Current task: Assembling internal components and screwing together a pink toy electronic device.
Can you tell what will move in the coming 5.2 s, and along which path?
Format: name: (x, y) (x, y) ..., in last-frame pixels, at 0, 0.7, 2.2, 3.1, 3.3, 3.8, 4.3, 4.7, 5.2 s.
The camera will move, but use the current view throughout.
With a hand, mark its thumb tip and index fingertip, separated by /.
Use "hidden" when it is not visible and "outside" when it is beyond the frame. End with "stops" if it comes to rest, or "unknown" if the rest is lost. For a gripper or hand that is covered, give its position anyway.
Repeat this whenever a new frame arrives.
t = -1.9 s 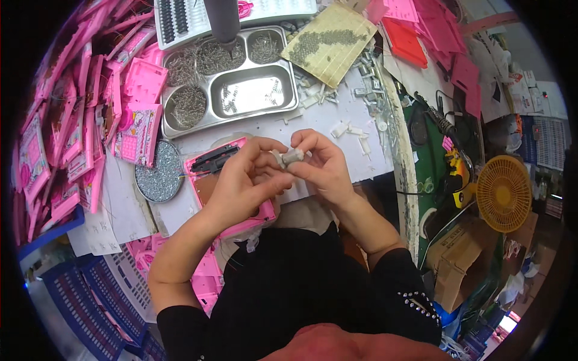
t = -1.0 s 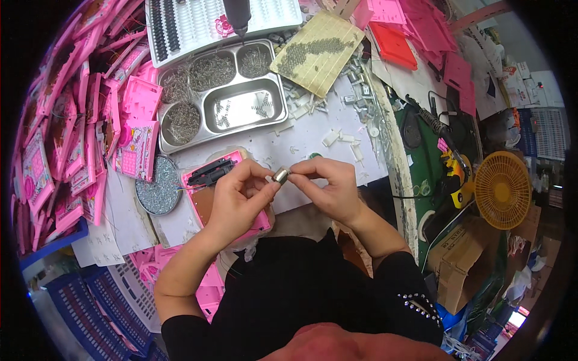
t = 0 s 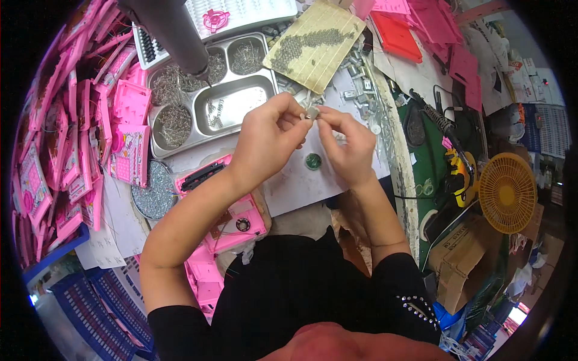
small metal solenoid with white plastic end: (312, 113) (359, 121) (337, 159) (298, 204) (280, 215) (275, 227) (265, 236) (261, 240) (258, 229)
left hand: (309, 123)/(302, 120) (298, 51)/(293, 49) (244, 224)/(243, 219) (264, 229)/(259, 216) (267, 231)/(258, 215) (264, 234)/(255, 223) (255, 238)/(251, 234) (254, 244)/(251, 238) (250, 230)/(246, 227)
right hand: (320, 124)/(324, 116) (362, 125)/(355, 111) (328, 168)/(329, 156) (298, 220)/(287, 196) (281, 230)/(269, 209) (278, 234)/(263, 220) (274, 240)/(262, 232) (272, 250)/(264, 242) (272, 236)/(261, 230)

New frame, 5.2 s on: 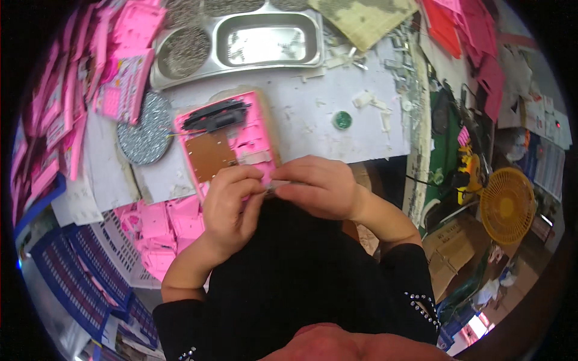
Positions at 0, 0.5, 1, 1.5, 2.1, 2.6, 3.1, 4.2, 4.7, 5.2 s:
small metal solenoid with white plastic end: (273, 188) (284, 180) (294, 176) (292, 178) (297, 180) (265, 192) (262, 176) (256, 133) (259, 132) (263, 136)
bunch of thin colored wires: (177, 135) (177, 135) (177, 135) (177, 135) (177, 135) (177, 135) (177, 135) (201, 145) (198, 147) (203, 145)
left hand: (260, 187)/(259, 184) (271, 184)/(273, 175) (274, 176)/(276, 166) (275, 173)/(274, 167) (276, 178)/(278, 172) (254, 194)/(250, 189) (221, 181)/(211, 173) (195, 159)/(191, 154) (198, 161)/(191, 156) (203, 162)/(195, 158)
right hand: (288, 198)/(279, 189) (291, 191)/(293, 172) (336, 153)/(354, 118) (341, 157)/(348, 126) (343, 159)/(355, 130) (282, 197)/(273, 187) (278, 180)/(265, 169) (265, 138)/(260, 123) (271, 138)/(262, 124) (273, 142)/(266, 129)

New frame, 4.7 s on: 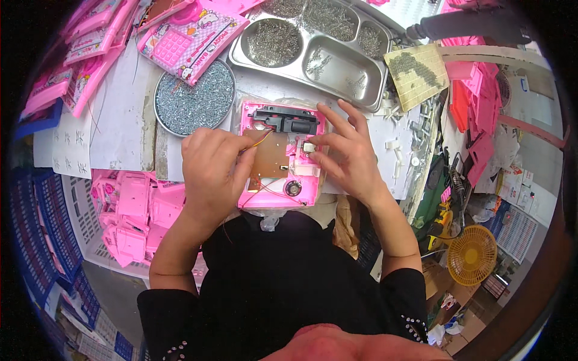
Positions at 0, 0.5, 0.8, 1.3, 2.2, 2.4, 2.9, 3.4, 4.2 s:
small metal solenoid with white plastic end: (309, 147) (311, 152) (310, 155) (314, 159) (313, 151) (310, 151) (309, 148) (308, 146) hidden
bunch of thin colored wires: (260, 139) (263, 138) (262, 139) (265, 141) (264, 140) (264, 140) (268, 136) (268, 135) (272, 120)
left hand: (250, 152)/(248, 145) (252, 155)/(251, 148) (249, 155)/(250, 149) (252, 158)/(253, 152) (251, 160)/(252, 153) (249, 160)/(249, 154) (254, 150)/(254, 146) (259, 143)/(258, 137) (266, 125)/(265, 109)
right hand: (317, 156)/(317, 142) (317, 160)/(319, 148) (318, 163)/(324, 152) (319, 161)/(325, 157) (319, 159)/(320, 145) (316, 159)/(317, 145) (316, 158)/(315, 142) (316, 148)/(324, 147) (275, 126)/(277, 119)

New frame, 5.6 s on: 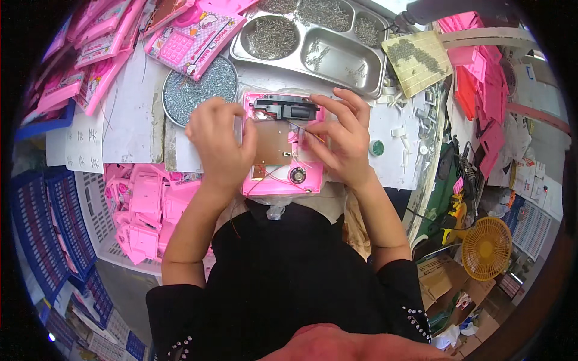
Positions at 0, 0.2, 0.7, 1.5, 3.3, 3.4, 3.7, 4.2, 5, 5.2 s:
black-handled soldering iron: (471, 179) (471, 179) (471, 179) (469, 196) (357, 191) (357, 191) (355, 189) (355, 191) (361, 189) (361, 187)
bunch of thin colored wires: (294, 125) (302, 130) (309, 132) (302, 131) hidden hidden hidden hidden hidden hidden
left hand: (253, 123)/(252, 111) (298, 137)/(306, 120) (301, 133)/(303, 129) (295, 132)/(301, 122) (299, 142)/(302, 136) stops
right hand: (309, 136)/(313, 130) (313, 137)/(318, 131) (318, 138)/(324, 130) (475, 207)/(474, 207) (342, 191)/(352, 179) (343, 191)/(353, 179) (341, 190)/(352, 177) (341, 190)/(351, 178) (349, 188)/(359, 176) (348, 187)/(359, 174)

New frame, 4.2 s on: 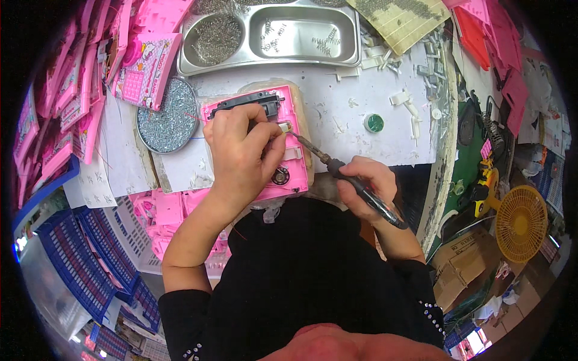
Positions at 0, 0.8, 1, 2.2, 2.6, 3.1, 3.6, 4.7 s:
black-handled soldering iron: (351, 180) (360, 178) (360, 176) (352, 172) (354, 172) (359, 171) (351, 166) (229, 124)
bunch of thin colored wires: hidden hidden hidden hidden hidden hidden (246, 128) (256, 117)
right hand: (335, 183)/(342, 168) (343, 179)/(352, 164) (342, 178)/(350, 162) (332, 172)/(338, 159) (335, 170)/(342, 158) (340, 169)/(346, 156) (341, 159)/(350, 142) (261, 116)/(258, 78)

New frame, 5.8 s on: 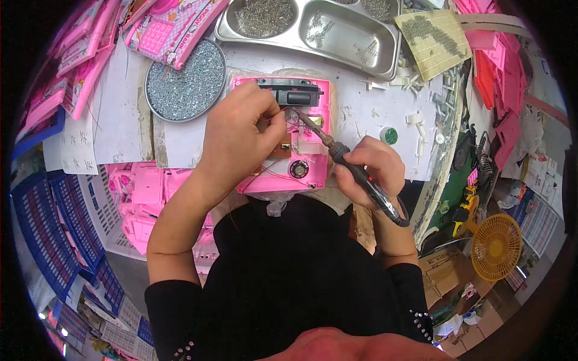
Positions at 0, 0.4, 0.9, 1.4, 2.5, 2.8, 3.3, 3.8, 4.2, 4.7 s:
black-handled soldering iron: (352, 165) (352, 164) (352, 164) (353, 165) (350, 160) (352, 158) (370, 169) (379, 171) (387, 175) (323, 136)
bunch of thin colored wires: (287, 111) (287, 111) (286, 111) (286, 111) (287, 111) (287, 111) (286, 113) (280, 112) stops
right hand: (334, 165)/(349, 155) (332, 163)/(345, 153) (334, 162)/(346, 149) (337, 163)/(349, 150) (331, 155)/(342, 145) (332, 154)/(343, 144) (350, 166)/(364, 156) (364, 168)/(378, 158) (372, 172)/(386, 161) (307, 144)/(317, 126)

